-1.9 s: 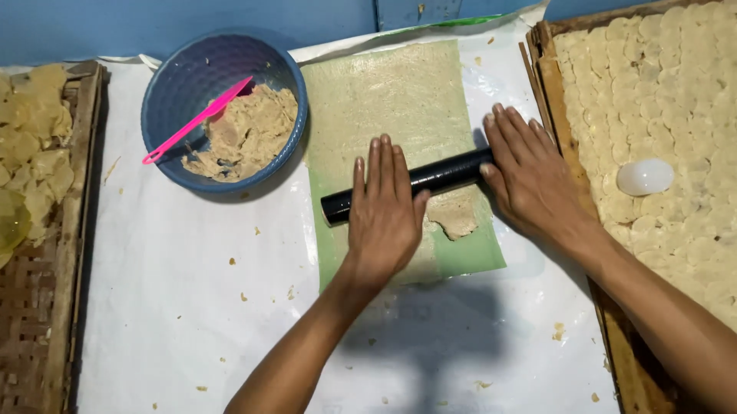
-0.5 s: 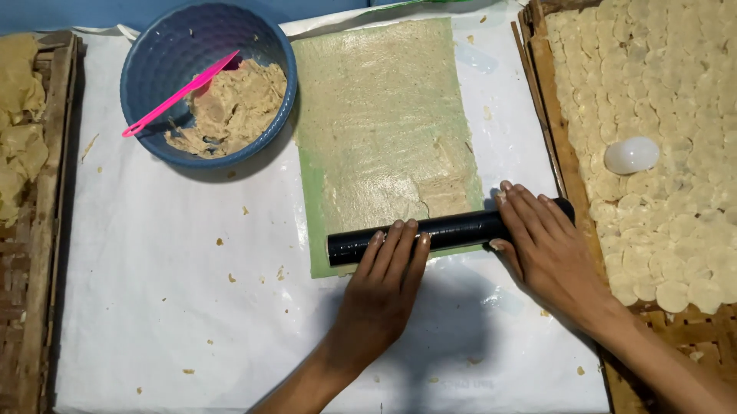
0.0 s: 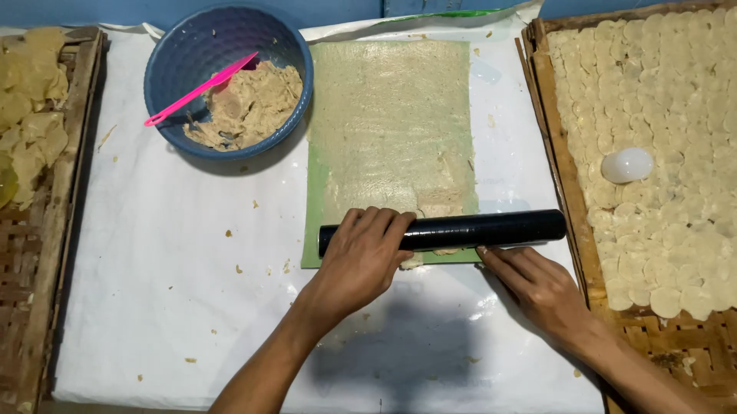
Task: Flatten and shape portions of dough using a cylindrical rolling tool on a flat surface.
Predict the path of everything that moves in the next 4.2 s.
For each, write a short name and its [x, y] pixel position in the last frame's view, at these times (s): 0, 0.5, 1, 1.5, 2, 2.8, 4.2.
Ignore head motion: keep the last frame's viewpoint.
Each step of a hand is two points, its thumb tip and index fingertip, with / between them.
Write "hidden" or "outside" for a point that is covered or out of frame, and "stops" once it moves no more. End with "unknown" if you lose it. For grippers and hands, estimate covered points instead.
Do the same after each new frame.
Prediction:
black cylindrical rolling pin: [443, 232] [428, 186] [419, 168] [423, 190] [410, 126] [426, 166] [435, 175]
green sheet coated with thin dough: [391, 153] [380, 142] stops
left hand: [410, 251]/[411, 216] [393, 215]/[390, 178] [400, 142]/[376, 114] [404, 192]/[376, 151] [369, 48]/[350, 42] [404, 149]/[370, 116] [409, 200]/[402, 164]
right hand: [493, 275]/[482, 248] [473, 254]/[464, 245] [447, 132]/[449, 106] [460, 178]/[470, 135] [457, 23]/[470, 7] [466, 140]/[480, 104] [453, 125]/[462, 98]

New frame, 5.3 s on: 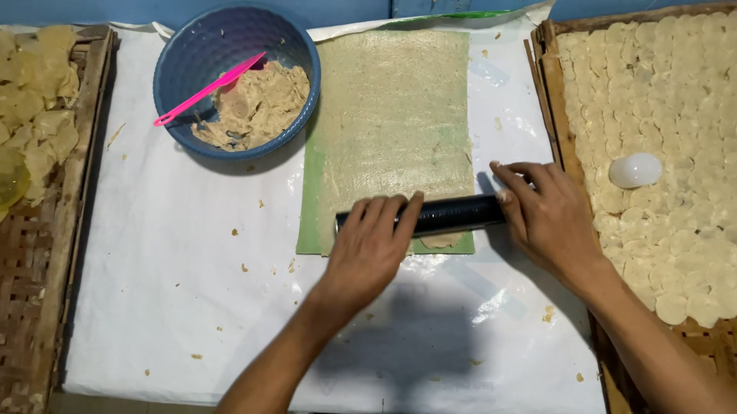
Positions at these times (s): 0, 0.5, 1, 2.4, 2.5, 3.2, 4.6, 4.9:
black cylindrical rolling pin: [455, 214] [449, 213] [442, 217] [449, 171] [449, 176] [436, 179] [448, 230] [444, 201]
left hand: [406, 219]/[425, 193] [391, 223]/[413, 194] [393, 231]/[395, 194] [413, 138]/[381, 99] [416, 156]/[384, 115] [388, 207]/[389, 166] [402, 228]/[413, 215] [421, 205]/[407, 155]
right hand: [501, 188]/[493, 168] [466, 218]/[478, 170] [484, 207]/[485, 172] [478, 119]/[496, 82] [477, 140]/[496, 97] [485, 137]/[487, 116] [504, 220]/[499, 194] [476, 154]/[484, 134]

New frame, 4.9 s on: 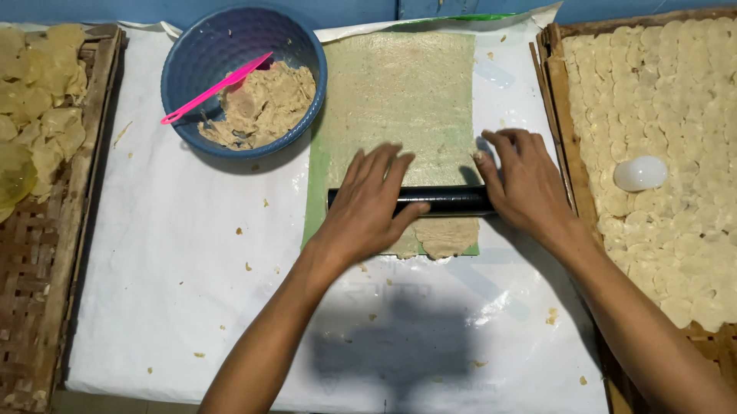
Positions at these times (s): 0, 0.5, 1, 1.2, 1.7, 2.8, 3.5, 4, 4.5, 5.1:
black cylindrical rolling pin: [446, 201] [447, 230] [454, 251] [455, 260] [444, 207] [451, 222] [450, 274] [457, 309] [470, 253] [377, 215]
flattened piece of dough: [446, 235] [446, 235] [446, 235] [446, 235] [446, 235] [446, 235] [446, 235] [449, 267] [452, 297] [402, 259]
left hand: [423, 205]/[409, 155] [424, 223]/[395, 176] [398, 261]/[409, 233] [409, 267]/[416, 245] [423, 205]/[390, 164] [422, 179]/[390, 141] [412, 294]/[395, 254] [417, 330]/[401, 292] [400, 328]/[396, 297] [348, 325]/[336, 288]
right hand: [478, 156]/[486, 135] [483, 218]/[499, 172] [491, 271]/[506, 224] [502, 283]/[505, 230] [483, 199]/[484, 161] [483, 177]/[496, 140] [499, 291]/[509, 246] [505, 342]/[515, 306] [516, 329]/[535, 287] [426, 275]/[427, 246]

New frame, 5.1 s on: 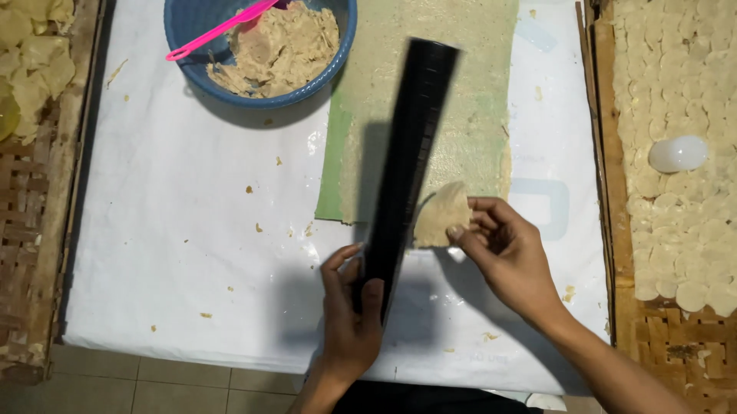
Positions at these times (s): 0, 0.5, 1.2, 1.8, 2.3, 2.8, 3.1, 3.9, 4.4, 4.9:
black cylindrical rolling pin: [405, 173] [324, 195] [447, 160] [501, 191] [518, 205] [527, 209] [542, 226] [475, 195] [495, 184] [336, 209]
flattened piece of dough: [441, 216] [362, 116] [362, 103] stops
small scrap of dough: [507, 164] [507, 164] [507, 164] [507, 164] [507, 164] [507, 164] [507, 164] [507, 164] [507, 164] [520, 181]
left hand: [371, 285]/[359, 247] [320, 286]/[306, 247] [425, 212]/[400, 176] [483, 258]/[447, 211] [432, 231]/[434, 227] [461, 215]/[465, 209] [472, 237]/[455, 222] [481, 275]/[450, 224] [486, 286]/[450, 235] [400, 300]/[356, 275]
right hand: [453, 237]/[454, 208] [381, 101]/[380, 52] [382, 137]/[379, 101] [486, 217]/[482, 164] [522, 212]/[511, 185] [484, 234]/[472, 213] [501, 215]/[514, 212] [425, 192]/[422, 145] [561, 163]/[561, 128] [532, 154]/[525, 124]

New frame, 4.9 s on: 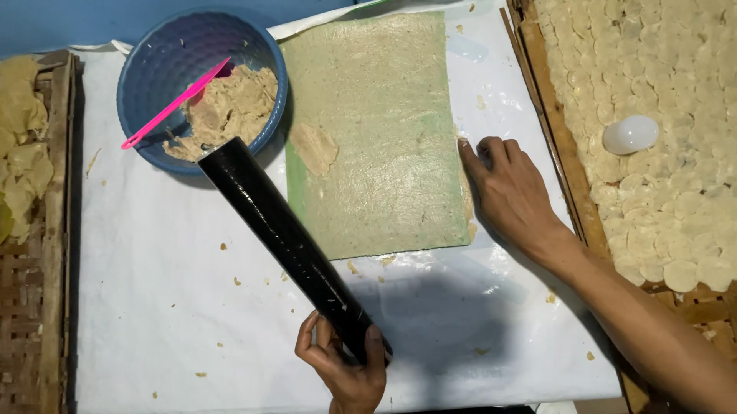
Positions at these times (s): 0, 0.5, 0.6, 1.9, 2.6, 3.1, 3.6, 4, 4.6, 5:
black cylindrical rolling pin: [295, 252] [316, 248] [314, 250] [311, 246] [249, 244] [237, 195] [331, 255] [317, 262] [329, 232] [317, 253]
green sheet coated with thin dough: [373, 137] [373, 137] [373, 137] [373, 137] [373, 137] [373, 137] [389, 139] [371, 140] [381, 151] [394, 166]
flattened piece of dough: [314, 148] [314, 148] [314, 148] [314, 148] [314, 148] [314, 148] [313, 169] [287, 181] stops
small scrap of dough: [466, 195] [473, 207] [472, 208] [483, 166] [425, 151] [327, 177] [322, 183] [310, 181] [327, 197] [338, 207]
left hand: [370, 330]/[321, 313] [381, 333]/[328, 310] [379, 333]/[329, 309] [378, 330]/[329, 308] [339, 320]/[291, 290] [299, 282]/[272, 268] [386, 339]/[363, 296] [382, 337]/[349, 288] [384, 320]/[354, 299] [358, 347]/[345, 294]
right hand: [475, 167]/[464, 139] [481, 189]/[465, 159] [485, 193]/[469, 161] [498, 179]/[491, 158] [440, 156]/[436, 147] [356, 177]/[343, 172] [334, 181]/[341, 174] [358, 202]/[324, 164] [500, 165]/[524, 201] [480, 201]/[504, 178]

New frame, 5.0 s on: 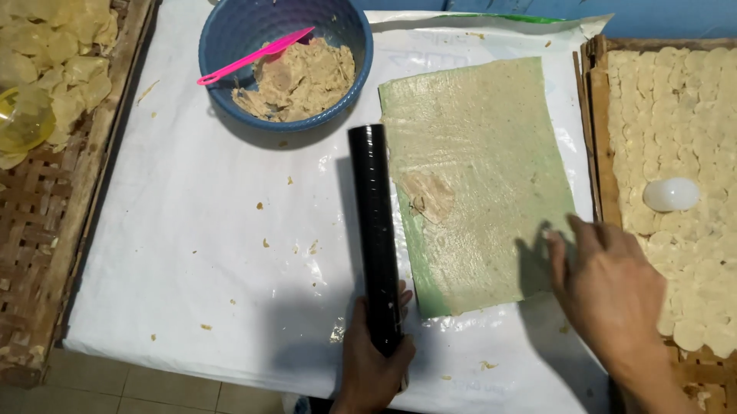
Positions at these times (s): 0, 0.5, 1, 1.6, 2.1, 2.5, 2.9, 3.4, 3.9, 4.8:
black cylindrical rolling pin: [377, 245] [356, 246] [353, 225] [420, 196] [411, 181] [417, 199] [426, 196] [432, 224] [445, 274] [458, 240]
left hand: [402, 345]/[397, 290] [396, 337]/[380, 284] [394, 308]/[374, 290] [389, 212]/[393, 183] [383, 204]/[386, 176] [386, 207]/[388, 178] [402, 213]/[391, 179] [417, 245]/[389, 192] [399, 300]/[390, 257] [425, 260]/[399, 208]
right hand: [553, 232]/[576, 216] [454, 204]/[459, 195] [416, 255]/[417, 228] [466, 171]/[468, 142] [463, 169]/[469, 137] [466, 178]/[474, 143] [467, 165]/[474, 135] [471, 232]/[484, 181] [506, 293]/[511, 258] [478, 246]/[493, 197]

